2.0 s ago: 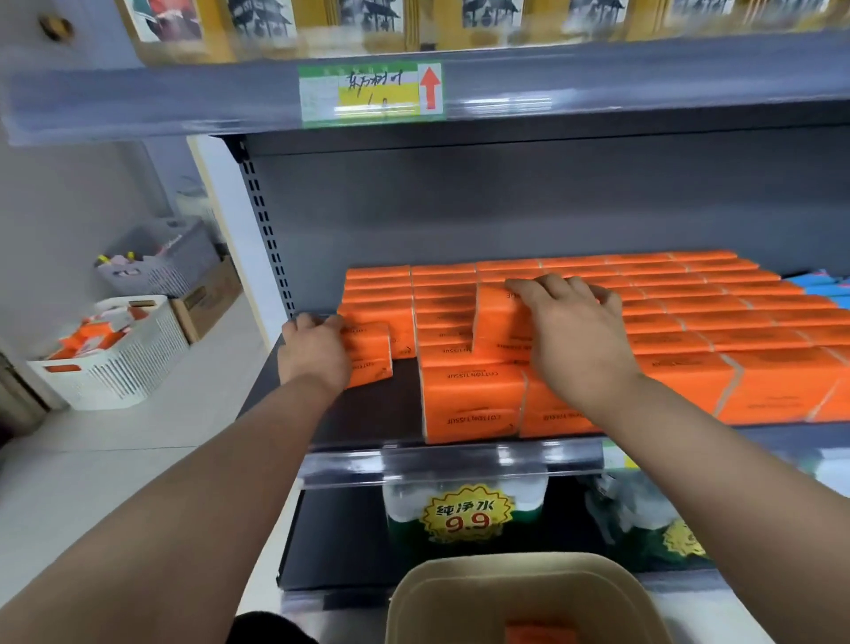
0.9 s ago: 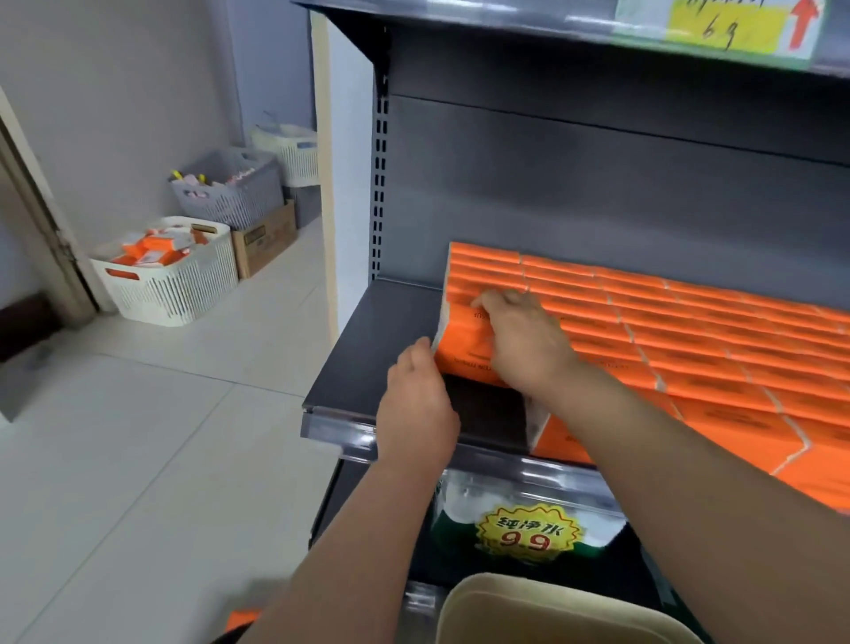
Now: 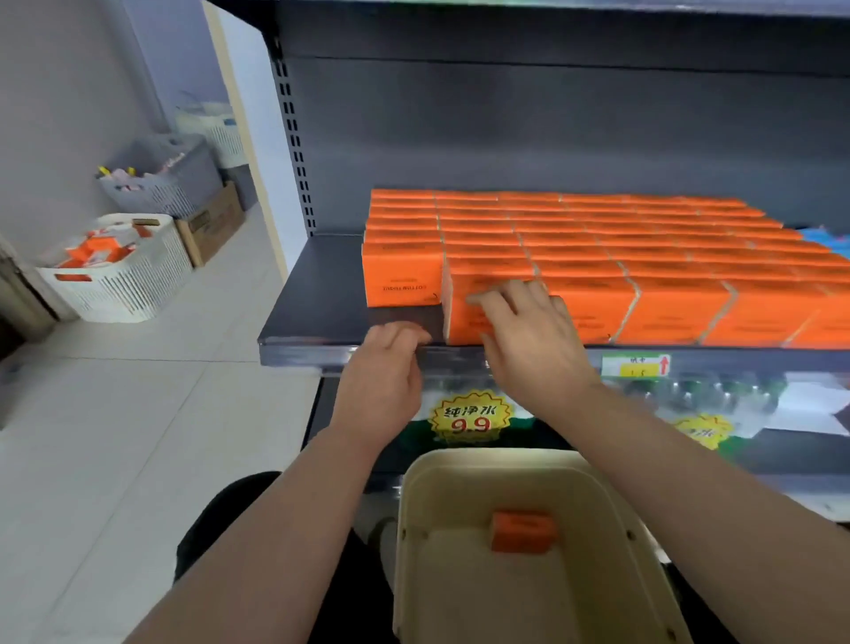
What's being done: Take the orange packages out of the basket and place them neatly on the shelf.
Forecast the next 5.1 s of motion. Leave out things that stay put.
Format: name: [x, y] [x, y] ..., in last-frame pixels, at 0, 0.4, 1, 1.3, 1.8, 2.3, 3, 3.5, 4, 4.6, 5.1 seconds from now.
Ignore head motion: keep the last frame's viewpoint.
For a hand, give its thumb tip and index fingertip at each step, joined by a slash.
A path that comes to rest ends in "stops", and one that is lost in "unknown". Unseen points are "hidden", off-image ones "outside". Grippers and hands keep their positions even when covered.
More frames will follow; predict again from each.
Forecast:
orange tissue pack: [522, 532] [522, 532] [518, 535] [514, 545] [533, 612] [532, 611] [536, 611] [532, 479] [541, 406] [511, 404] [503, 412]
orange tissue pack: hidden outside outside outside outside outside outside [475, 471] [417, 288] [400, 285] [401, 295]
left hand: [406, 367]/[425, 342] [489, 486]/[509, 475] [464, 553]/[471, 544] [457, 581]/[465, 570] outside outside/[472, 637] outside/[473, 629] [479, 493]/[459, 451] [381, 285]/[379, 259] [375, 274]/[376, 250] [381, 302]/[349, 270]
right hand: [498, 341]/[476, 304] [575, 499]/[554, 461] [540, 537]/[525, 513] [525, 535]/[514, 514] [550, 597]/[534, 570] [548, 594]/[536, 566] [552, 595]/[540, 568] [556, 483]/[540, 447] [566, 417]/[556, 377] [528, 396]/[517, 356] [515, 404]/[502, 364]

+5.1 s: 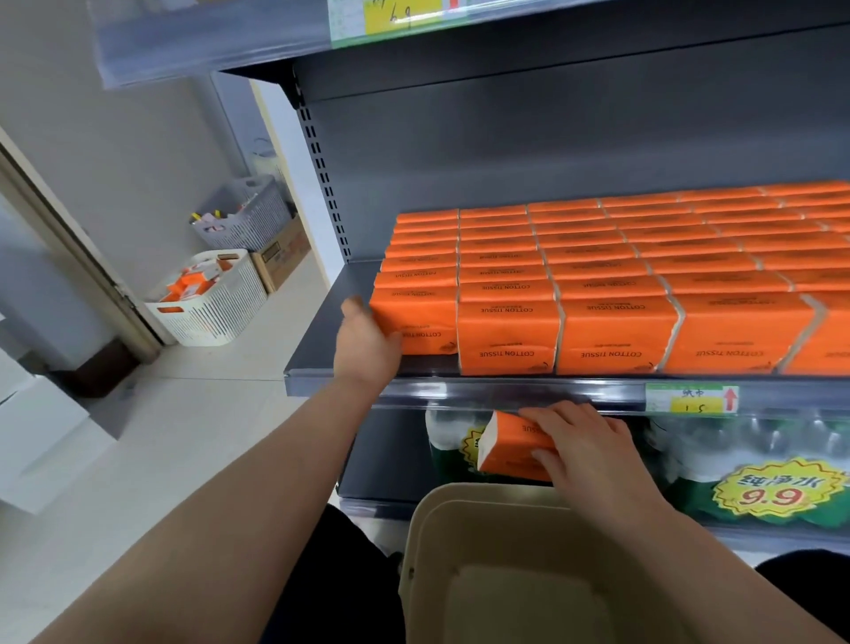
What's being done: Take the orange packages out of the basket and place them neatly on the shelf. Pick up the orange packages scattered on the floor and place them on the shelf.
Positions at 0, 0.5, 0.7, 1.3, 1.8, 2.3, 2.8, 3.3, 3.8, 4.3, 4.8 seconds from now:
orange tissue pack: [522, 446] [403, 340] [380, 314] [414, 334] stops
orange tissue pack: [414, 321] [412, 295] stops
beige plastic basket: [538, 578] [538, 578] [538, 578] [538, 578] [538, 578] outside outside outside outside hidden hidden
left hand: [390, 331]/[359, 300] [327, 375]/[309, 327] [329, 373]/[322, 323] [368, 373]/[366, 327] [407, 417]/[424, 405] [440, 572]/[434, 520] [696, 623]/[683, 599] [731, 590]/[735, 575] [490, 473]/[487, 471] [337, 477]/[335, 467] [166, 631]/[178, 600]
right hand: [528, 440]/[514, 395] [406, 337]/[395, 288] [376, 305]/[363, 268] [414, 326]/[390, 289] [537, 460]/[510, 420] outside/[682, 612] outside outside [565, 516]/[569, 469] [404, 453]/[400, 436] [264, 561]/[262, 528]

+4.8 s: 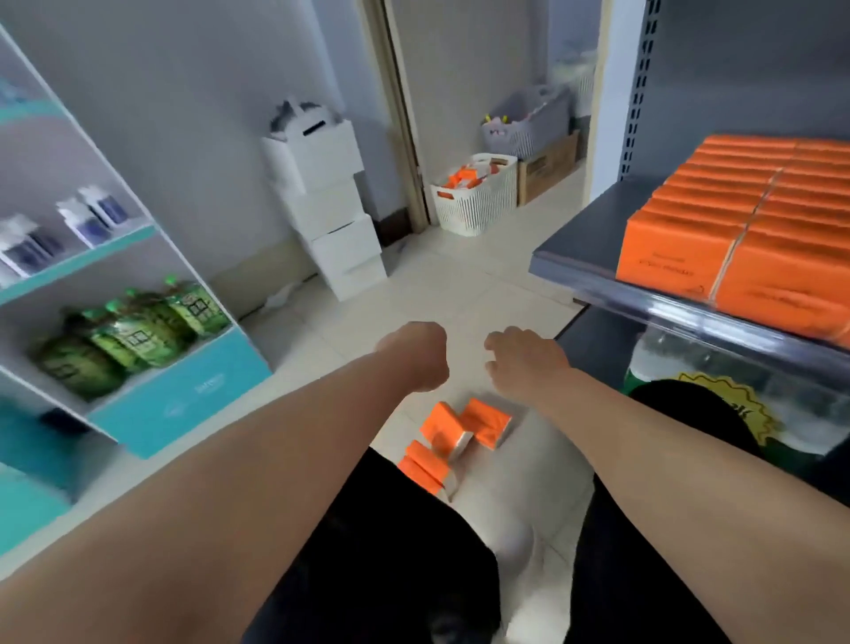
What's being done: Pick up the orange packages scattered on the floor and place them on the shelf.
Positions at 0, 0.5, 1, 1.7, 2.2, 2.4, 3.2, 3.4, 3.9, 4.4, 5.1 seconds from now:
orange tissue pack: hidden [357, 553] [357, 553] [357, 553] [338, 573] [340, 579] [343, 583] [347, 577] [353, 575] [361, 578] [387, 591]
orange tissue pack: hidden [374, 533] [374, 533] [374, 533] [364, 549] [363, 549] [371, 554] [373, 549] [409, 563] [427, 568] [428, 576]
left hand: [431, 356]/[436, 349] [320, 410]/[327, 396] [351, 473]/[366, 460] [304, 519]/[315, 505] [297, 531]/[305, 521] [307, 536]/[317, 527] [305, 537]/[312, 528] [303, 544]/[309, 534] [325, 576]/[347, 558] [349, 556]/[352, 528] [369, 567]/[356, 535]
right hand: [488, 355]/[490, 340] [406, 403]/[405, 386] [434, 443]/[428, 437] [359, 508]/[353, 499] [350, 514]/[342, 493] [347, 502]/[338, 497] [343, 548]/[338, 528] [344, 544]/[334, 529] [388, 557]/[371, 543] [422, 571]/[396, 556] [418, 579]/[397, 563]

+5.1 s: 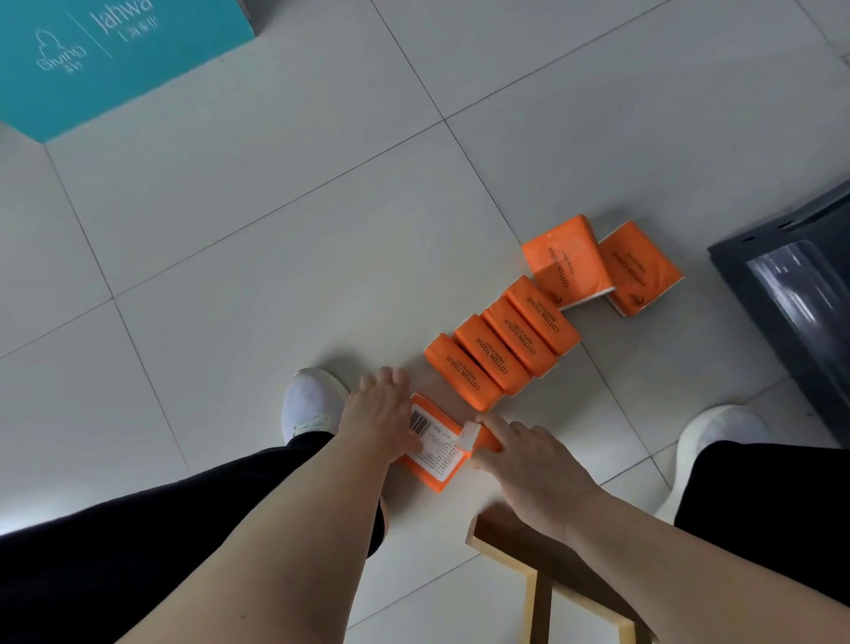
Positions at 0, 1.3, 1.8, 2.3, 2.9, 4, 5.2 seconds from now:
orange tissue pack: [429, 442] [476, 414] outside hidden outside outside outside
orange tissue pack: [485, 444] [589, 419] outside hidden hidden hidden hidden
left hand: [419, 433]/[402, 381] [456, 426]/[457, 397] outside unknown
right hand: [498, 490]/[472, 462] [613, 451]/[567, 398] unknown

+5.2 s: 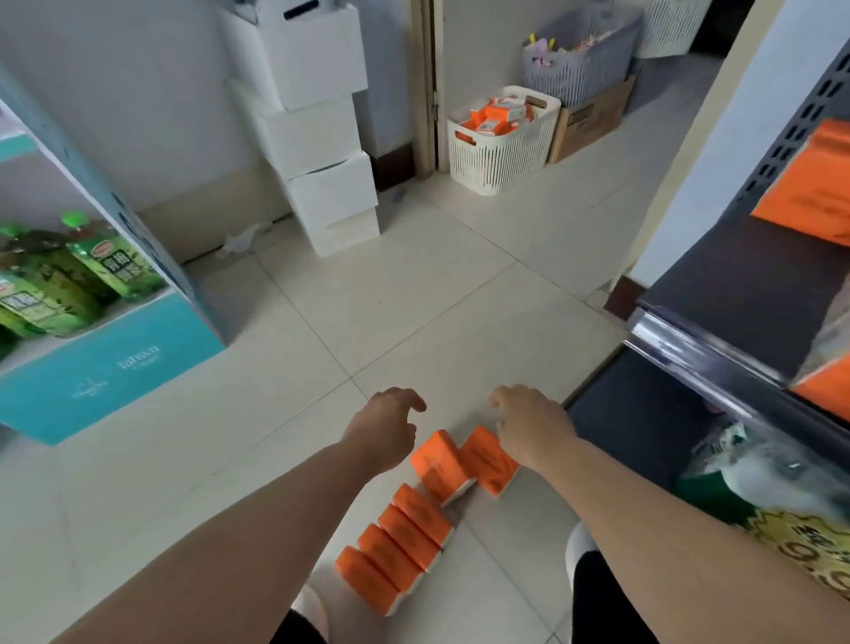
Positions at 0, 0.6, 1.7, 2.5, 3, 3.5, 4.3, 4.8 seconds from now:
orange tissue pack: [442, 467] [444, 465] [440, 479] [422, 367] [600, 255] [721, 224] [842, 214] [823, 217]
orange tissue pack: [489, 461] [475, 453] [496, 478] [520, 413] [726, 249] [812, 197] [848, 177] [848, 177]
left hand: [408, 420]/[424, 400] [420, 439]/[435, 426] [424, 440]/[432, 432] [406, 380]/[403, 338] [573, 256]/[581, 200] [697, 217]/[713, 176] [813, 218]/[796, 166] [745, 249]/[751, 170]
right hand: [507, 415]/[490, 397] [487, 440]/[483, 422] [511, 478]/[508, 459] [532, 452]/[535, 393] [763, 252]/[765, 192] outside/[849, 145] outside outside

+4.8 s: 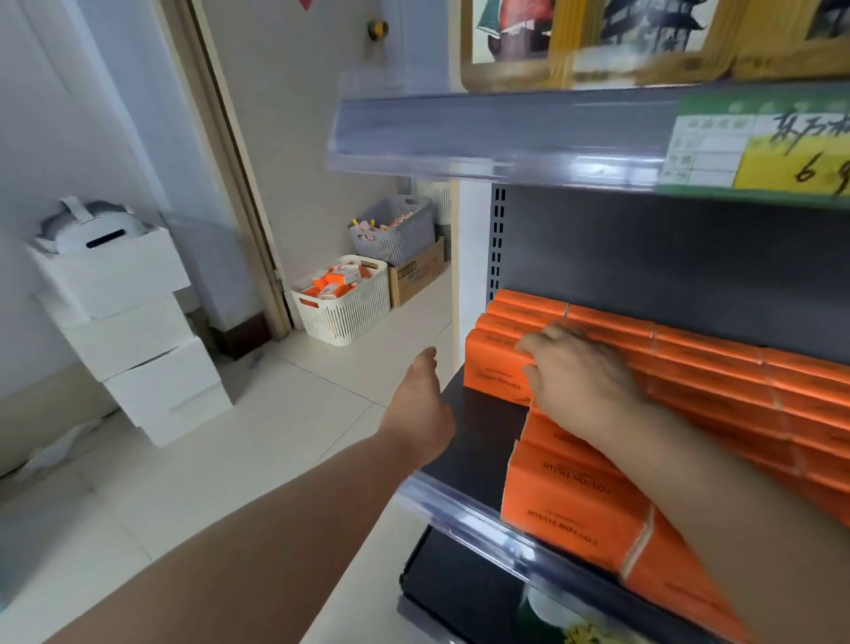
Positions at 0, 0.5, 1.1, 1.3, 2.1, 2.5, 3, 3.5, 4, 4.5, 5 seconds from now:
orange tissue pack: outside outside outside outside outside outside outside [313, 617] [413, 414] [473, 377] [484, 387]
orange tissue pack: outside outside outside outside outside outside outside outside [274, 516] [383, 435] [408, 415]
left hand: [444, 406]/[432, 345] outside/[214, 559] outside outside outside outside outside outside/[147, 603] [236, 498]/[249, 445] [354, 421]/[362, 385] [381, 404]/[386, 372]
right hand: [528, 355]/[516, 340] [284, 568]/[290, 541] outside outside outside outside outside outside/[332, 584] [439, 429]/[436, 374] [506, 371]/[493, 332] [505, 372]/[495, 344]

